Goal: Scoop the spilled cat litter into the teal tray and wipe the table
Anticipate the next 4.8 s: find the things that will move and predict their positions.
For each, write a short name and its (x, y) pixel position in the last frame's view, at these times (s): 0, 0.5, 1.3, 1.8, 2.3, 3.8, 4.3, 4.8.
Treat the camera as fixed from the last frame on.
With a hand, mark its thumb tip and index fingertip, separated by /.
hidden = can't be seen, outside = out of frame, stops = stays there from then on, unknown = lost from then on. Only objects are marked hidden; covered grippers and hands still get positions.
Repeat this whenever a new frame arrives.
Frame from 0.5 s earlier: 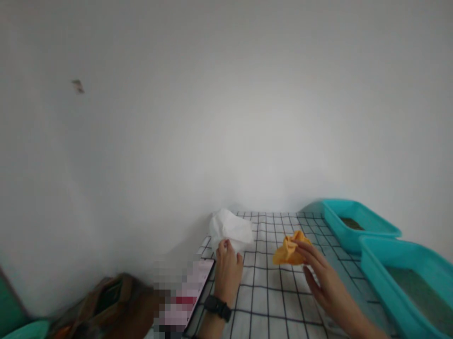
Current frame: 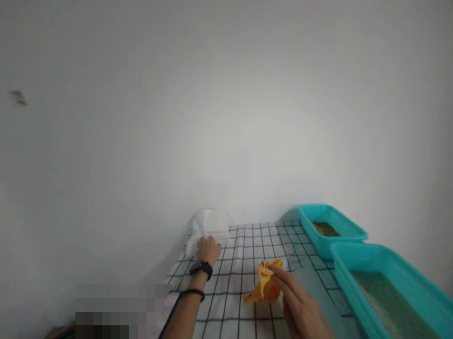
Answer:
orange cloth: (266, 283) (317, 263) (310, 265) (302, 263) (310, 293) hidden (310, 239) (281, 245)
white paper tissue: (210, 229) (206, 242) stops
white slotted litter scoop: (311, 282) (301, 287) (285, 294) (206, 233) (208, 245) stops
right hand: (290, 300)/(267, 277) (331, 280)/(320, 262) (326, 275)/(313, 255) (316, 269)/(303, 252) (306, 274)/(298, 274) unknown

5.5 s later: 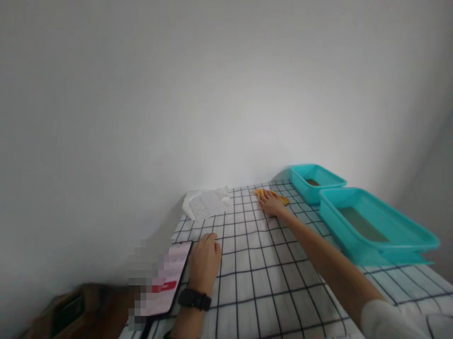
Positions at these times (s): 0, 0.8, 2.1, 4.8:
orange cloth: (272, 196) (315, 235) (310, 250) hidden
smartphone with pink screen: (166, 280) (166, 280) (166, 280) (182, 282)
left hand: (212, 242)/(216, 235) (213, 240)/(217, 235) (167, 313)/(152, 285) (177, 307)/(161, 284)
right hand: (256, 208)/(255, 199) (302, 253)/(299, 232) (304, 278)/(295, 253) unknown

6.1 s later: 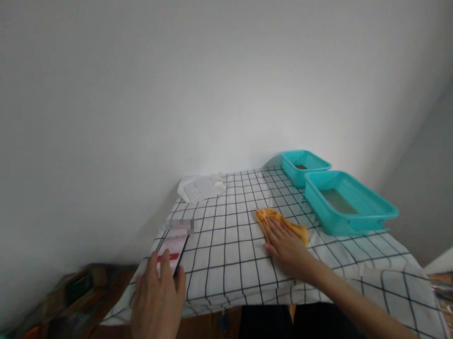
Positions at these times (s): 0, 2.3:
orange cloth: (281, 222) (238, 242)
right hand: (262, 245)/(260, 225) (253, 264)/(238, 224)

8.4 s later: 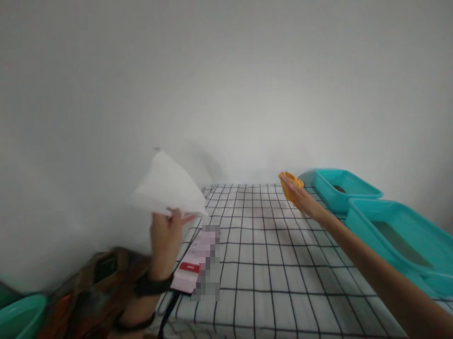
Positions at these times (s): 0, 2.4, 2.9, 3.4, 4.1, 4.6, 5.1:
orange cloth: (290, 185) (290, 233) (315, 323) (356, 263) (329, 247) (330, 249) (329, 251)
white paper tissue: (168, 188) (223, 194) stops
left hand: (189, 202)/(188, 200) (264, 219)/(263, 208) (264, 219)/(265, 209) (264, 219)/(266, 209) (263, 221)/(266, 215) stops
right hand: (286, 187)/(277, 179) (281, 261)/(271, 239) (350, 308)/(310, 266) (364, 269)/(350, 232) (313, 272)/(307, 243) (310, 272)/(304, 246) (311, 271)/(304, 248)

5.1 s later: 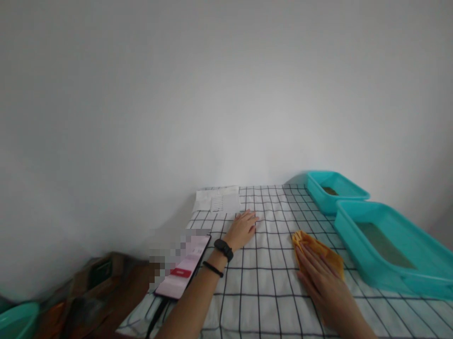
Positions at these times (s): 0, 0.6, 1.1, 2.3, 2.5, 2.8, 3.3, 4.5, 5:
orange cloth: (319, 251) (317, 250) (315, 249) (335, 257) (334, 247) (319, 251) (361, 278) (250, 259) (279, 268)

